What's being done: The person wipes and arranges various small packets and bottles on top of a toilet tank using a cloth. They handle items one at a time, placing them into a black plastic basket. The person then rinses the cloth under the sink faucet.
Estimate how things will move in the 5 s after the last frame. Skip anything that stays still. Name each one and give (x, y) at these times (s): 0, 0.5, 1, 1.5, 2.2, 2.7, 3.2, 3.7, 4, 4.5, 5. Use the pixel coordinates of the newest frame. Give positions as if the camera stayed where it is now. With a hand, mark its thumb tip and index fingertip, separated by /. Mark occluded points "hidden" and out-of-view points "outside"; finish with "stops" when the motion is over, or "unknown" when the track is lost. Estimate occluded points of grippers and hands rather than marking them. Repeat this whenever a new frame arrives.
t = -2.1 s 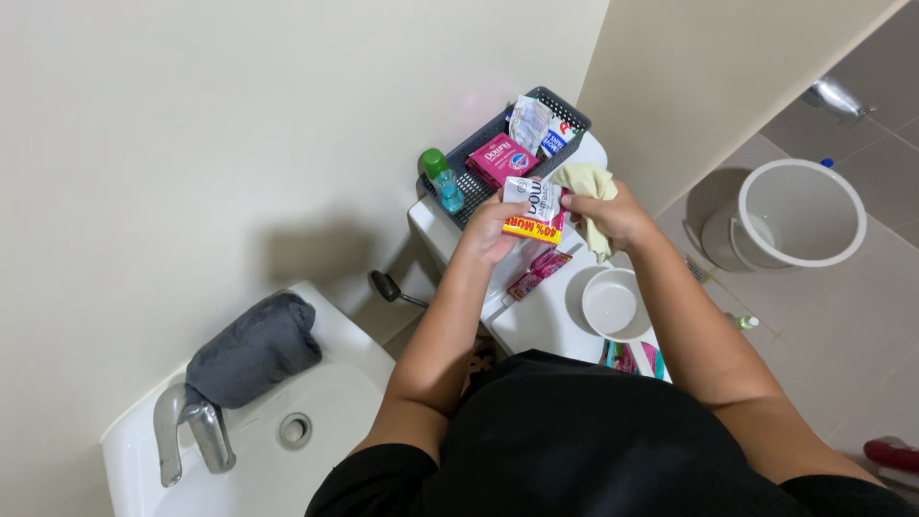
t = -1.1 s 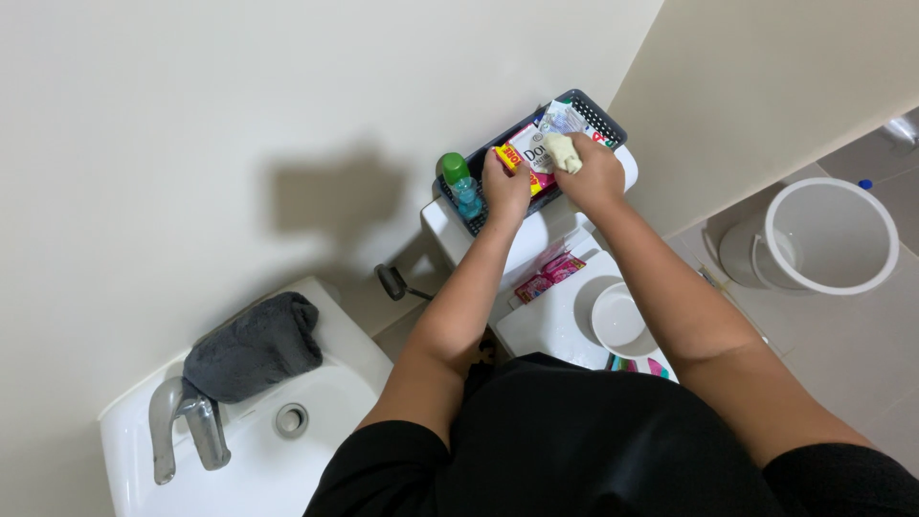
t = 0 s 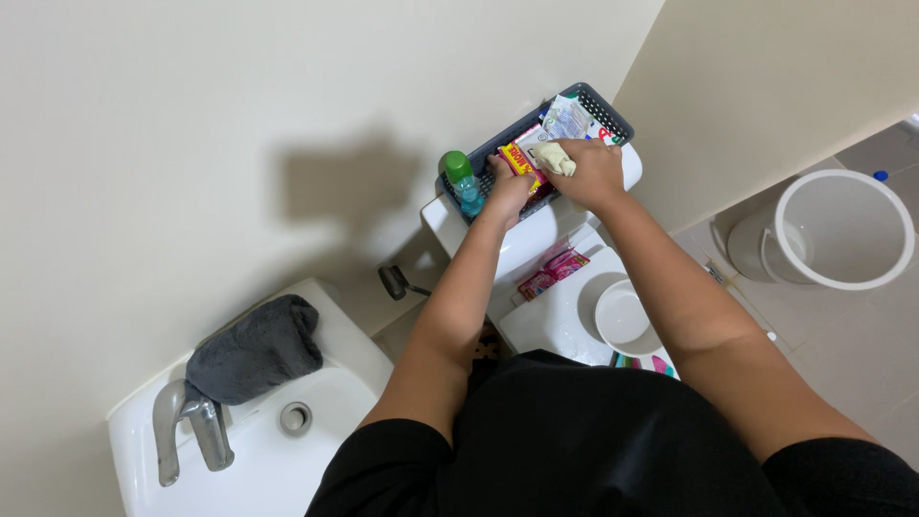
pale yellow cloth: (554, 158) (590, 142) (595, 155) (591, 153) (591, 160) (587, 162) (577, 166) (576, 163) (580, 163) (600, 182) (623, 283)
white Downy sachet with yellow strip: (524, 157) (538, 147) (544, 149) (542, 146) (541, 141) (537, 141) (532, 142) (526, 129) (537, 130) (528, 156) (546, 180)
bunch of pink Downy sachets: hidden (513, 159) (526, 166) (526, 169) (522, 154) (515, 138) (524, 118) (510, 121) (520, 118) (506, 137) (528, 159)
left hand: (531, 174)/(490, 159) (535, 150)/(517, 153) (515, 136)/(519, 152) (528, 131)/(528, 150) (529, 137)/(515, 150) (542, 154)/(523, 153) (522, 160)/(513, 137) (520, 147)/(496, 154) (528, 147)/(506, 150) (513, 175)/(487, 159) (567, 259)/(567, 253)
right hand: (549, 171)/(548, 146) (572, 152)/(589, 127) (559, 131)/(585, 136) (569, 122)/(587, 131) (565, 131)/(585, 143) (569, 135)/(579, 146) (559, 140)/(570, 149) (557, 136)/(568, 144) (563, 131)/(574, 138) (610, 144)/(593, 158) (654, 262)/(623, 259)

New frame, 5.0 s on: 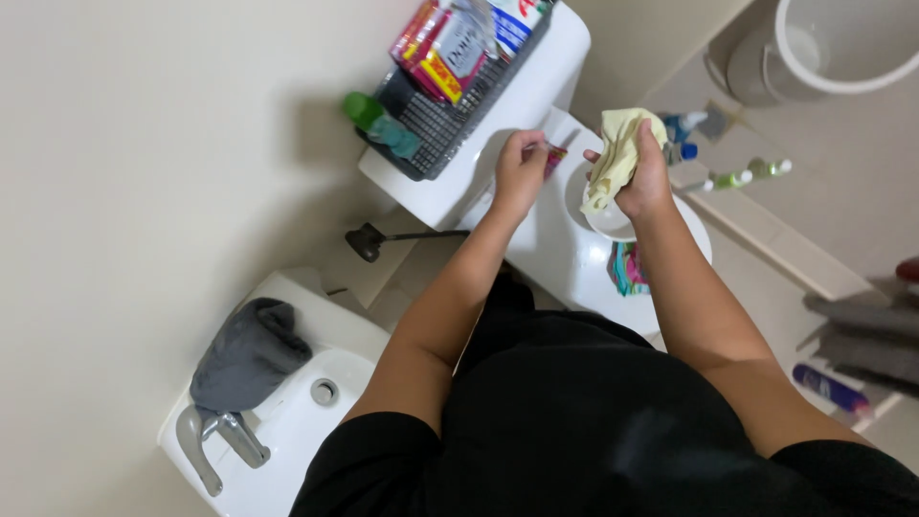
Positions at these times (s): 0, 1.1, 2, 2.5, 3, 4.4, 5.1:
pale yellow cloth: (617, 152) (587, 197) (636, 125) (752, 86) (679, 170) (644, 220) (676, 165)
pink floral Downy sachet: (553, 158) (546, 166) (602, 177) (703, 198) hidden (704, 220) (645, 242)
left hand: (543, 147)/(543, 137) (549, 184)/(547, 175) (597, 107)/(639, 106) (679, 140)/(691, 135) (629, 133)/(684, 115) (584, 140)/(670, 133) (595, 144)/(644, 133)
right hand: (652, 117)/(613, 121) (612, 176)/(589, 180) (613, 136)/(631, 95) (732, 78)/(755, 60) (646, 181)/(670, 137) (625, 251)/(622, 176) (651, 178)/(665, 128)

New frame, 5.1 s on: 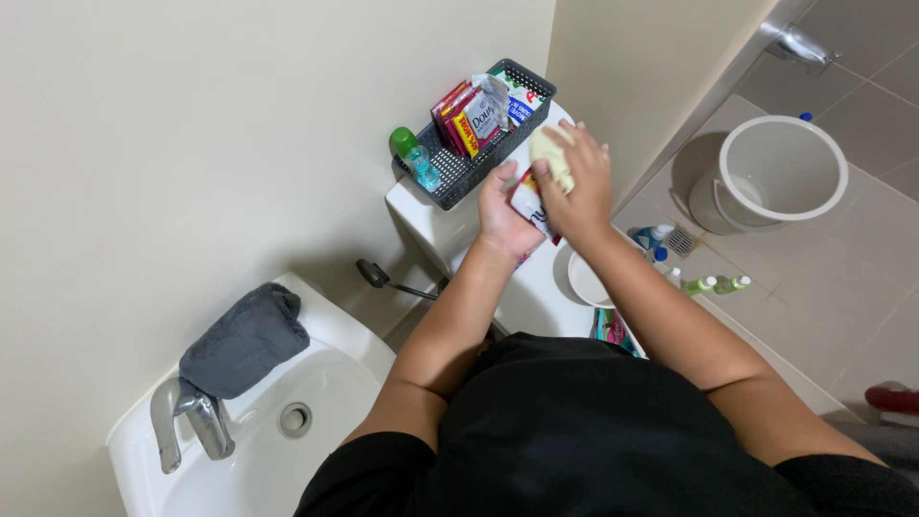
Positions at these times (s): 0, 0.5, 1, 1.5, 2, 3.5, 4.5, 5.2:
pale yellow cloth: (551, 155) (534, 173) (562, 195) (527, 180) (517, 166) (533, 162) (559, 305) (532, 327)
pink floral Downy sachet: (530, 201) (524, 220) (505, 193) (486, 149) (476, 135) (476, 147) (463, 175) (463, 175)
left hand: (510, 161)/(545, 158) (521, 181)/(539, 176) (496, 173)/(494, 164) (483, 150)/(475, 141) (476, 142)/(474, 132) (466, 151)/(458, 160) (502, 300)/(500, 299) (507, 315)/(509, 305)
right hand: (534, 161)/(542, 131) (517, 182)/(521, 147) (571, 155)/(548, 168) (529, 140)/(512, 150) (522, 122)/(504, 139) (542, 119)/(521, 136) (570, 271)/(559, 281) (531, 306)/(533, 316)

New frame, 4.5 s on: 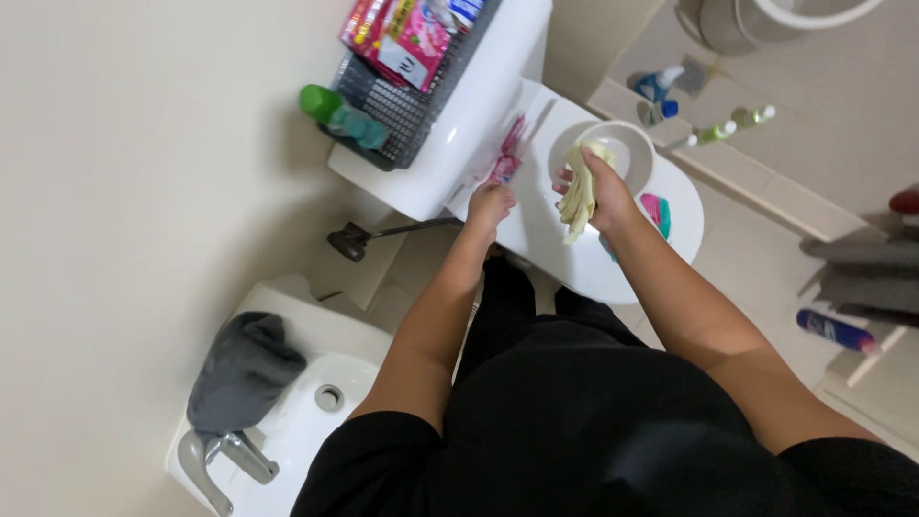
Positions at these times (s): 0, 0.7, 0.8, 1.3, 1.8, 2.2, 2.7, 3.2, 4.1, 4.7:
pale yellow cloth: (579, 191) (544, 203) (545, 205) (559, 181) (610, 180) (598, 182) (677, 126) (543, 234) (522, 232) (564, 148)
magenta Downy sachet: (504, 169) (503, 149) (503, 150) (548, 141) (598, 190) (644, 173) (629, 244) (573, 218) (561, 251) (555, 269)
left hand: (508, 190)/(505, 186) (513, 191)/(513, 178) (514, 191)/(514, 176) (541, 173)/(540, 160) (562, 144)/(593, 137) (556, 127)/(616, 125) (595, 145)/(641, 141) (496, 168)/(556, 141) (484, 180)/(529, 149) (557, 187)/(565, 183)
right hand: (590, 147)/(575, 157) (541, 181)/(543, 188) (542, 181)/(544, 189) (561, 150)/(560, 155) (591, 154)/(604, 150) (576, 208)/(586, 155) (655, 114)/(655, 129) (520, 253)/(513, 196) (507, 248)/(496, 186) (541, 157)/(549, 134)

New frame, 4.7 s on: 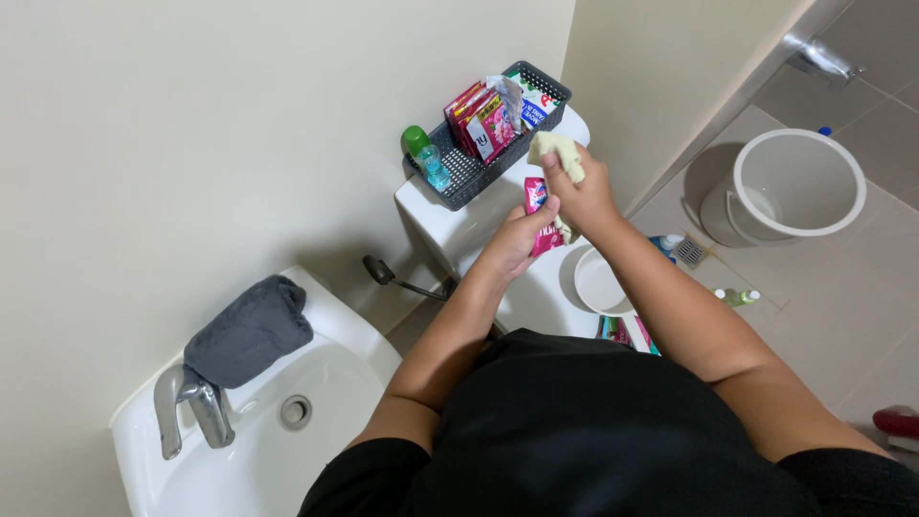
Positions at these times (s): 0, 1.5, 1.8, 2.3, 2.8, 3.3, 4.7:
pale yellow cloth: (557, 155) (502, 174) (529, 153) (524, 160) (513, 164) (548, 151) (519, 160)
magenta Downy sachet: (541, 217) hidden (528, 224) (512, 210) (516, 217) (525, 213) (477, 160)
left hand: (551, 201)/(557, 209) (482, 163)/(522, 161) (511, 184)/(539, 180) (498, 172)/(522, 168) (494, 179)/(525, 176) (524, 214)/(523, 211) (474, 182)/(468, 183)
right hand: (541, 152)/(549, 149) (481, 189)/(496, 137) (513, 168)/(525, 138) (513, 174)/(525, 144) (496, 180)/(502, 143) (539, 136)/(530, 145) (500, 143)/(514, 146)

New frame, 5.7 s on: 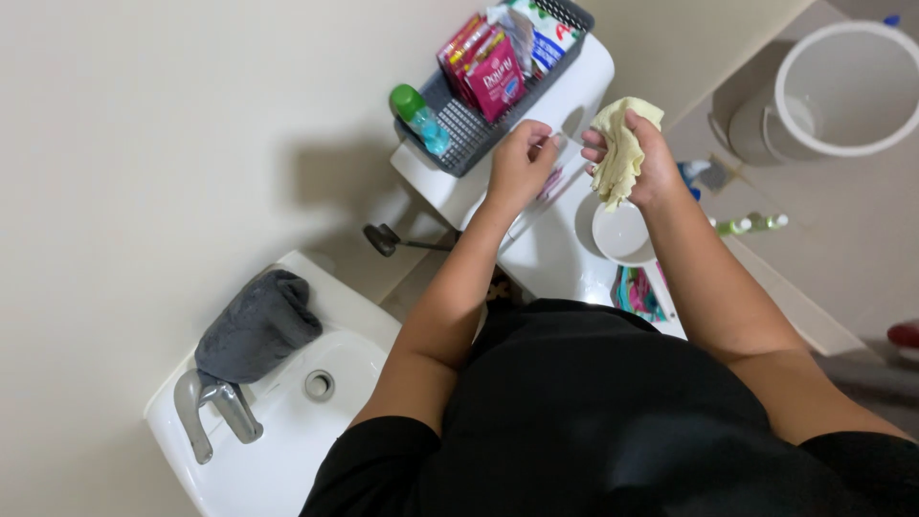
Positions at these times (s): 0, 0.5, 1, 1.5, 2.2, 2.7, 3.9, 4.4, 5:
pale yellow cloth: (620, 148) (595, 235) (574, 218) (573, 209) (587, 164) (636, 149) (639, 105) (584, 160) (642, 109)
bright pink sachet: (550, 184) (550, 184) (548, 186) (562, 196) (584, 202) (619, 213) (603, 186) (595, 186) (585, 186)
left hand: (555, 143)/(548, 135) (556, 230)/(549, 225) (552, 216)/(553, 201) (553, 216)/(557, 204) (555, 143)/(588, 135) (567, 123)/(648, 119) (598, 144)/(618, 136) (568, 137)/(596, 122) (552, 149)/(569, 141)
right hand: (632, 110)/(601, 125) (606, 206)/(592, 216) (583, 197)/(580, 206) (585, 189)/(576, 196) (572, 177)/(585, 136) (600, 159)/(619, 147) (597, 109)/(613, 101) (548, 175)/(567, 112) (647, 52)/(621, 69)

